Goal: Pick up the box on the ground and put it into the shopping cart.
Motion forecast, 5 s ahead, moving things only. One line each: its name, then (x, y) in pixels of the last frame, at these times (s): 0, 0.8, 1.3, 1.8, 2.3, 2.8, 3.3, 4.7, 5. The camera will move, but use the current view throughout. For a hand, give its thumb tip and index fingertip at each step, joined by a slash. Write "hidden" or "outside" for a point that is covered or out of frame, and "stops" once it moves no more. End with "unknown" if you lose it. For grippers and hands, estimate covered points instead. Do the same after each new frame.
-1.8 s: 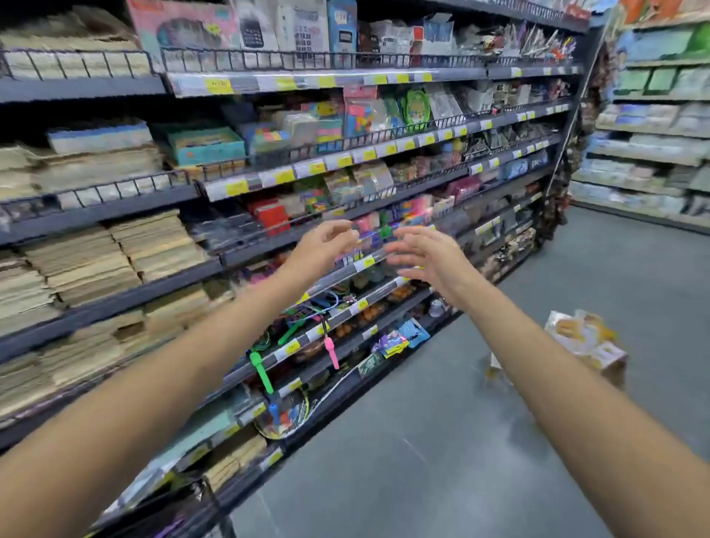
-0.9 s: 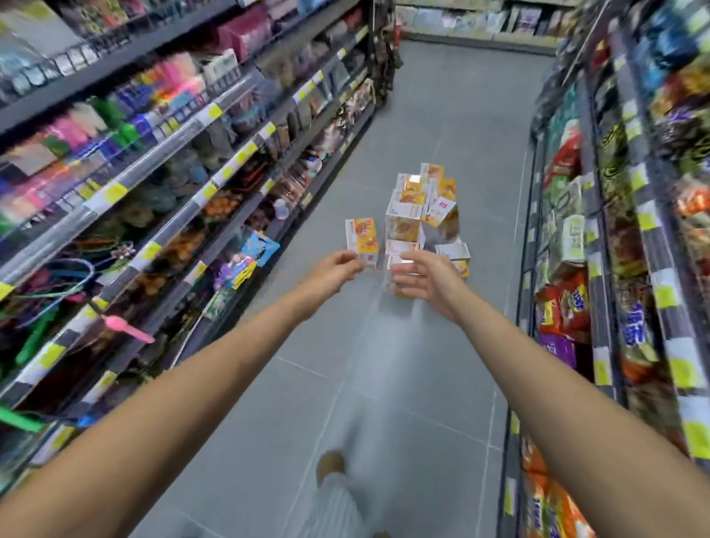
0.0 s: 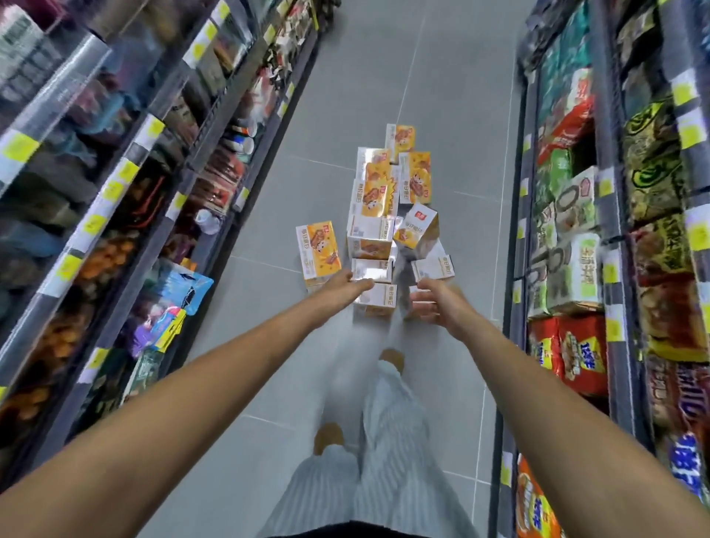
yellow and white snack box: (376, 300) (376, 300) (380, 303) (362, 316) (309, 364) outside outside outside outside
left hand: (373, 277)/(369, 272) (365, 279)/(354, 280) (363, 288)/(367, 292) (329, 298)/(346, 304) (284, 371)/(296, 370) outside outside outside outside
right hand: (419, 283)/(414, 289) (397, 287)/(396, 291) (400, 287)/(386, 293) (377, 295)/(374, 304) (326, 345)/(322, 349) (170, 524)/outside outside outside outside

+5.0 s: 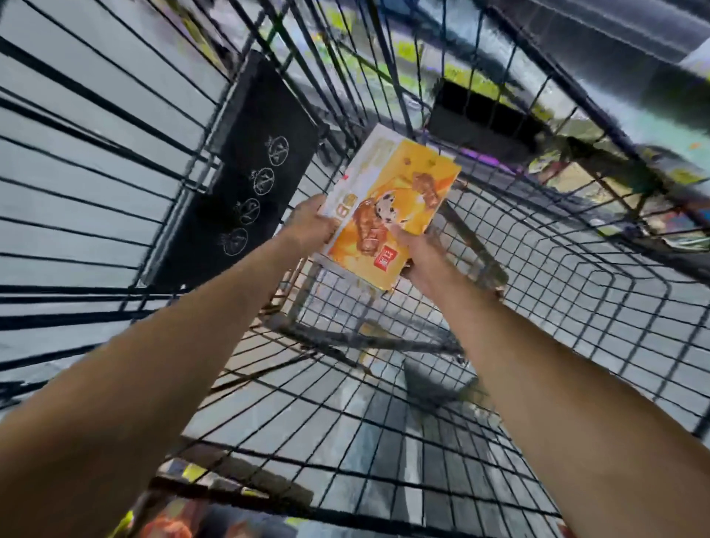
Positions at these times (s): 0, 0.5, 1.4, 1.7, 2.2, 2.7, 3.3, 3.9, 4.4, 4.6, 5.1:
yellow and white snack box: (385, 207) (386, 233) stops
left hand: (329, 227)/(343, 214) (374, 244)/(376, 231) outside outside outside outside outside outside outside outside outside
right hand: (385, 227)/(400, 227) (401, 237)/(401, 225) outside outside outside outside outside outside outside outside outside

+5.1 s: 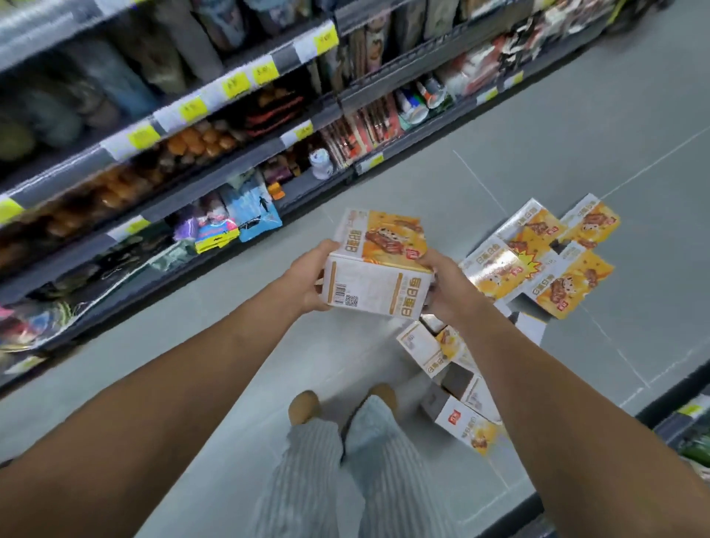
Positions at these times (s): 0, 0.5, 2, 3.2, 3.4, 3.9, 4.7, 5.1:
yellow and white snack box: (378, 264) (95, 395) outside outside outside outside hidden hidden
left hand: (346, 247)/(349, 258) outside outside outside outside outside outside (202, 424)/(203, 438)
right hand: (415, 263)/(410, 264) (75, 380)/(102, 386) outside outside outside outside outside (248, 473)/(234, 479)

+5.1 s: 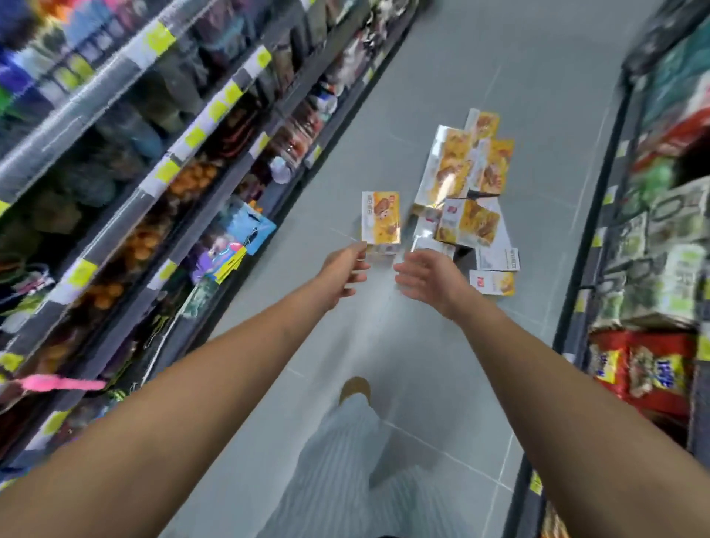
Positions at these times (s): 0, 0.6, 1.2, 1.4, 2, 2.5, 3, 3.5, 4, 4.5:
yellow and white snack box: (467, 223) (467, 223) (478, 218) (468, 230) (465, 233) (487, 201) (462, 190) (377, 246) (196, 537) outside
left hand: (367, 243)/(370, 255) (514, 160)/(485, 166) (501, 186)/(467, 185) (488, 196)/(453, 189) (472, 206)/(455, 204) (480, 155)/(463, 165) (439, 155)/(402, 148) (331, 253)/(322, 261) outside outside
right hand: (408, 254)/(404, 259) (551, 183)/(539, 189) (516, 204)/(512, 205) (501, 215)/(502, 221) (490, 205)/(488, 213) (523, 158)/(515, 170) (490, 116)/(481, 140) (387, 144)/(382, 185) (140, 480)/(183, 470) outside

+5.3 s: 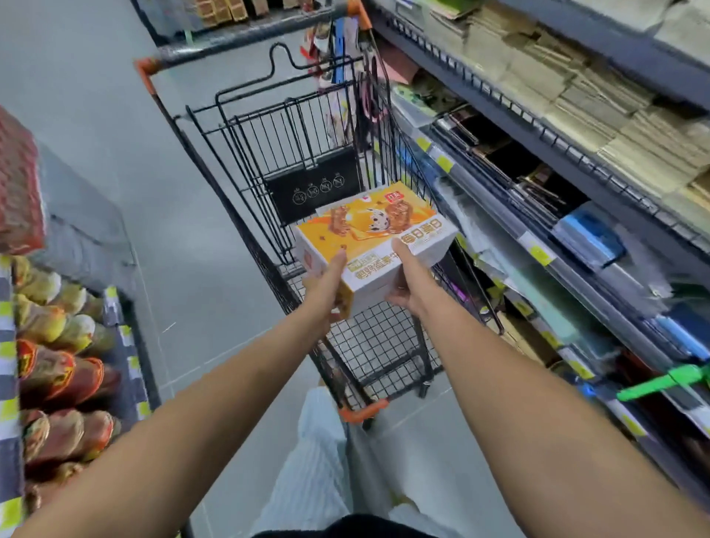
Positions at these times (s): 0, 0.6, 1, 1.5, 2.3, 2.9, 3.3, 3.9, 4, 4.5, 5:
yellow and white snack box: (375, 244) (358, 212) (362, 198) stops
left hand: (345, 253)/(345, 271) (329, 201)/(335, 214) (333, 192)/(333, 204) (362, 193)/(355, 202) (643, 529)/(628, 521) outside unknown
right hand: (390, 241)/(392, 259) (363, 199)/(365, 223) (371, 205)/(371, 211) (386, 208)/(379, 211) outside outside unknown

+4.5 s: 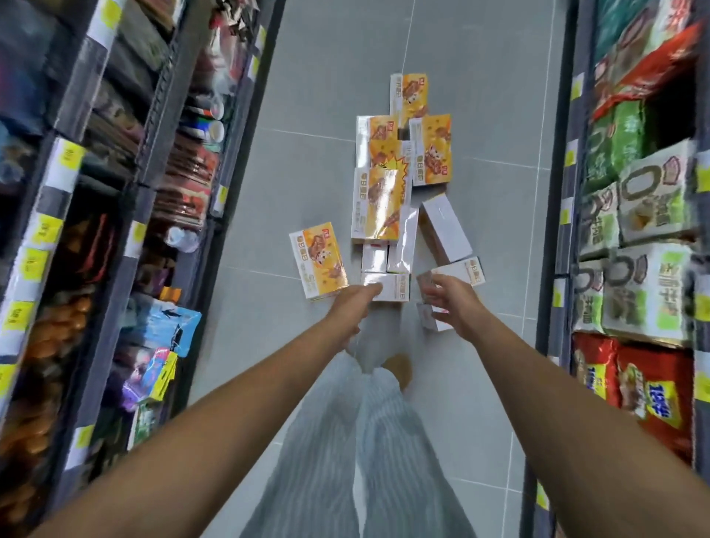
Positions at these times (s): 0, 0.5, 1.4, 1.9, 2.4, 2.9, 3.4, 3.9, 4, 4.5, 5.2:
yellow and white snack box: (386, 288) (386, 288) (386, 295) (388, 309) (336, 368) outside outside outside outside outside outside
left hand: (379, 284)/(377, 291) (377, 252)/(375, 266) (370, 279)/(372, 281) (364, 293)/(377, 306) (302, 380)/(314, 372) outside outside unknown
right hand: (426, 279)/(422, 284) (409, 267)/(407, 269) (400, 280)/(396, 285) (403, 289)/(400, 298) (345, 349)/(348, 350) outside outside outside outside outside outside

